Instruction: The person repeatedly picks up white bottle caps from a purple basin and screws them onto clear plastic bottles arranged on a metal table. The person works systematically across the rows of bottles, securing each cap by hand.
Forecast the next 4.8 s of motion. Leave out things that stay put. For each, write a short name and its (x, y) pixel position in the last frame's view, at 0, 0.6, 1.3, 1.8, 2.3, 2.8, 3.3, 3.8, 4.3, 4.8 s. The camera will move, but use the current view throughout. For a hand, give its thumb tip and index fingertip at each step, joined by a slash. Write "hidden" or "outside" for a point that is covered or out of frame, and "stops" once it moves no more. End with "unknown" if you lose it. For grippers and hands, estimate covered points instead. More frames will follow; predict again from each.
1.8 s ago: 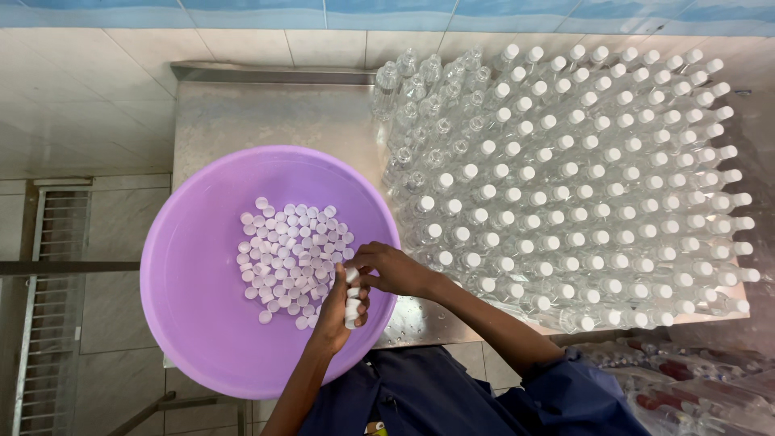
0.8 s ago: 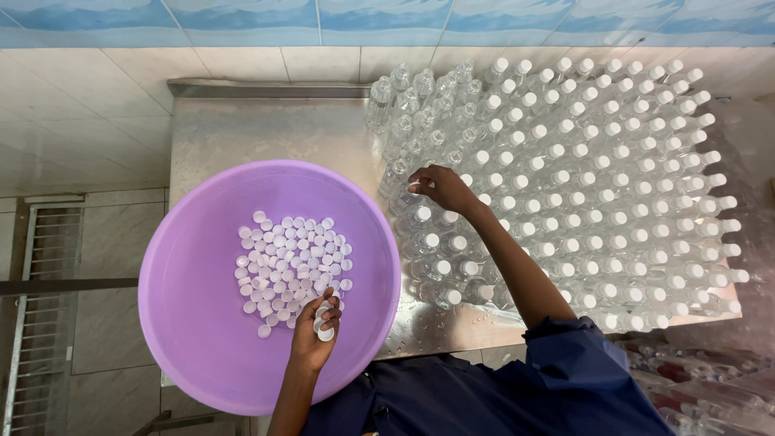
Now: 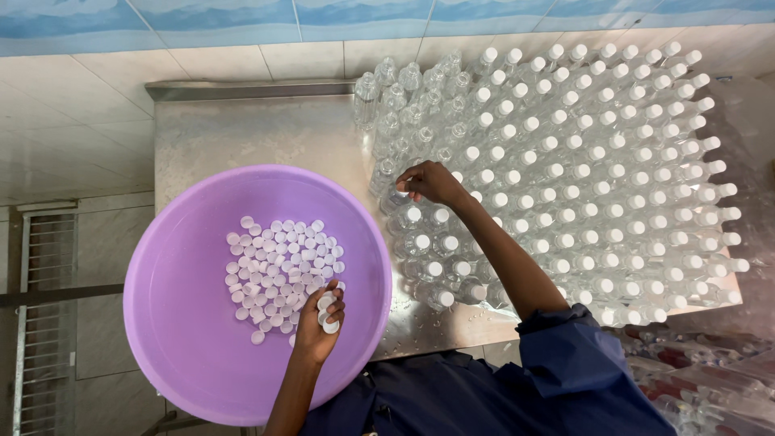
white bottle cap: hidden (350, 290) (388, 226) (424, 162) stops
white bottle cap: hidden hidden hidden hidden hidden hidden (332, 298) (357, 285) (456, 151) (444, 151)
handful of white bottle caps: (327, 312) (350, 311) (349, 311) (329, 323) (330, 321) (335, 314) (334, 324) (355, 319) (337, 322) (330, 312)
left hand: (324, 289)/(335, 282) (334, 275)/(358, 271) (345, 277)/(354, 272) (325, 295)/(330, 282) (325, 294)/(333, 284) (330, 287)/(338, 278) (327, 291)/(342, 280) (344, 276)/(365, 292) (335, 293)/(343, 288) (330, 296)/(335, 291)
right hand: (397, 185)/(397, 186) (350, 302)/(346, 284) (391, 237)/(378, 217) (419, 172)/(420, 158) (420, 161)/(414, 163) (417, 164)/(414, 164) (406, 174)/(406, 157) (354, 292)/(346, 278) (448, 163)/(449, 139) (439, 153)/(436, 146)

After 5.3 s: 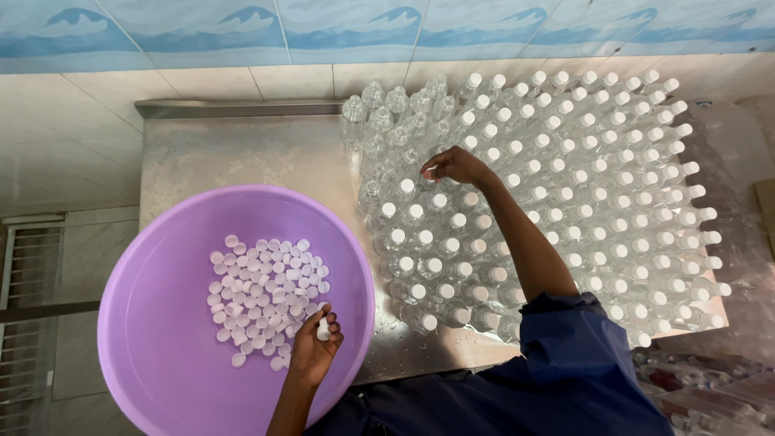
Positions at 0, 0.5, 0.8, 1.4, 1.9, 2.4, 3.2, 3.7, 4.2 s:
white bottle cap: hidden (319, 310) (328, 315) (450, 167) (447, 158) (443, 150) (441, 154) stops
white bottle cap: hidden (320, 336) (332, 341) (338, 333) (326, 311) (335, 325) (332, 318) (340, 298) (357, 294)
left hand: (323, 312)/(328, 307) (307, 300)/(336, 297) (311, 299)/(351, 317) (340, 323)/(346, 305) (326, 321)/(324, 310) (332, 319)/(331, 310) (327, 313)/(327, 307) (347, 304)/(320, 277) (357, 296)/(347, 262)
right hand: (429, 174)/(421, 173) (426, 178)/(429, 169) (350, 306)/(338, 287) (454, 178)/(443, 160) (463, 151)/(441, 136) (438, 161)/(435, 144) (439, 151)/(437, 153) (397, 229)/(382, 218) (366, 298)/(353, 289)

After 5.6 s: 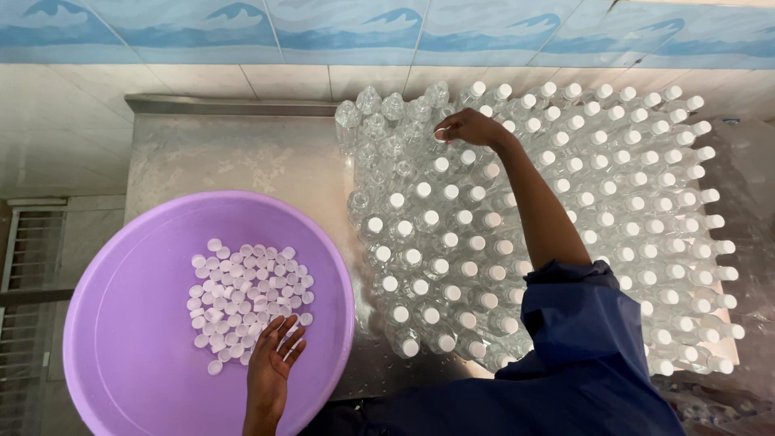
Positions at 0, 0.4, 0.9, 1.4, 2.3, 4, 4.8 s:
handful of white bottle caps: hidden hidden hidden (267, 285) (257, 309) (267, 289) (246, 321)
left hand: (273, 333)/(281, 318) (266, 336)/(275, 323) (226, 311)/(220, 304) (283, 281)/(262, 272) (239, 287)/(254, 298) (240, 288)/(265, 272) (219, 309)/(244, 299)
right hand: (440, 135)/(436, 133) (445, 135)/(435, 129) (446, 137)/(441, 128) (370, 246)/(356, 220) (263, 338)/(267, 293) (224, 343)/(214, 326) (448, 122)/(453, 106)

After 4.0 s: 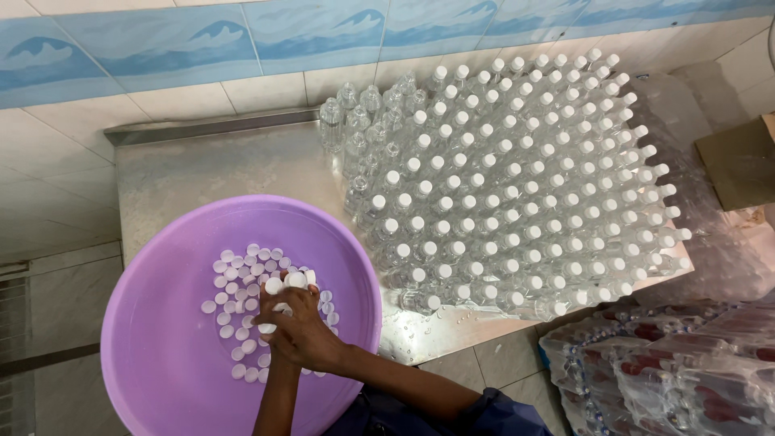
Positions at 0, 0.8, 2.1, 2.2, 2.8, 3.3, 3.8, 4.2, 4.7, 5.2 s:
white bottle cap: hidden hidden hidden hidden hidden (327, 237) (414, 66) stops
handful of white bottle caps: (288, 287) (276, 318) (299, 293) (302, 293) (325, 297) (326, 289) (310, 300) stops
left hand: (262, 291)/(283, 271) (249, 312)/(270, 299) (271, 285)/(293, 274) (273, 284)/(294, 273) (305, 275)/(318, 265) (305, 275)/(314, 265) (289, 291)/(305, 277) (286, 298)/(301, 285) stops
right hand: (266, 335)/(255, 321) (425, 106)/(426, 91) (422, 103)/(415, 103) (421, 103)/(415, 102) (321, 281)/(303, 267) (323, 259)/(307, 260) (408, 79)/(406, 70) (406, 84)/(407, 75) (403, 78)/(405, 81) (407, 81)/(402, 84)

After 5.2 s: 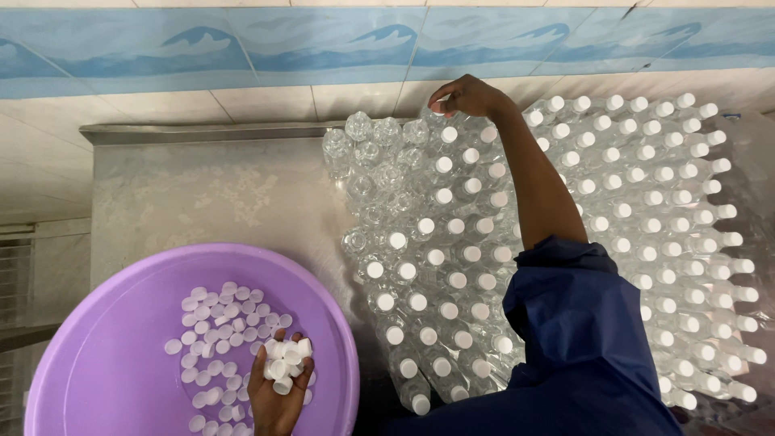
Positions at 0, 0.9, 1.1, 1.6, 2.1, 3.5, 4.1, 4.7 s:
white bottle cap: hidden hidden (306, 371) (320, 383) (430, 125) (419, 126) stops
handful of white bottle caps: (286, 361) (291, 370) (291, 377) (305, 374) (298, 372) (284, 375) (302, 359) (290, 391)
left hand: (262, 352)/(282, 335) (267, 356)/(288, 340) (271, 360)/(292, 343) (290, 354)/(309, 339) (281, 356)/(298, 340) (266, 360)/(282, 345) (287, 343)/(301, 330) (284, 371)/(294, 355)
right hand: (435, 108)/(429, 108) (330, 324)/(311, 303) (313, 386)/(297, 361) (332, 371)/(317, 361) (423, 130)/(421, 112) (417, 127)/(410, 123) (327, 355)/(314, 327) (371, 271)/(363, 244)

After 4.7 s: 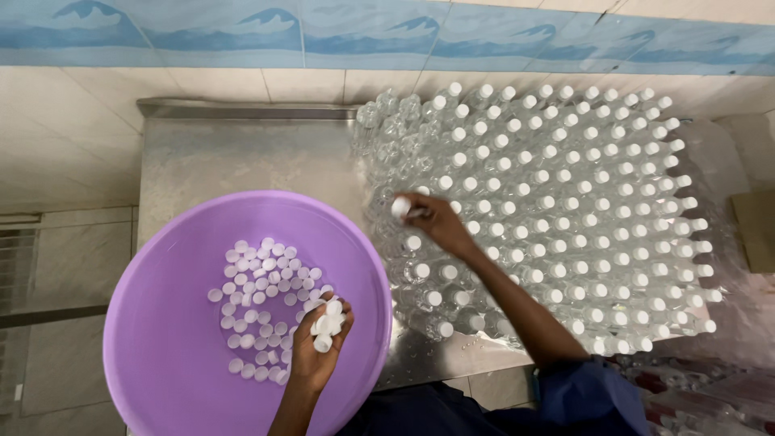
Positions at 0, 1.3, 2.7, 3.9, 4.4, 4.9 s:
white bottle cap: (401, 207) (434, 127) stops
handful of white bottle caps: (328, 325) (310, 324) (327, 325) (312, 326) (312, 328) (314, 320)
left hand: (323, 306)/(330, 296) (301, 308)/(308, 298) (323, 301)/(328, 290) (309, 307)/(314, 302) (306, 308)/(312, 302) (308, 304)/(318, 293)
right hand: (402, 217)/(395, 195) (426, 127)/(429, 129) (331, 305)/(318, 292) (425, 172)/(425, 161) (426, 162)/(416, 163) (423, 160)/(418, 161)

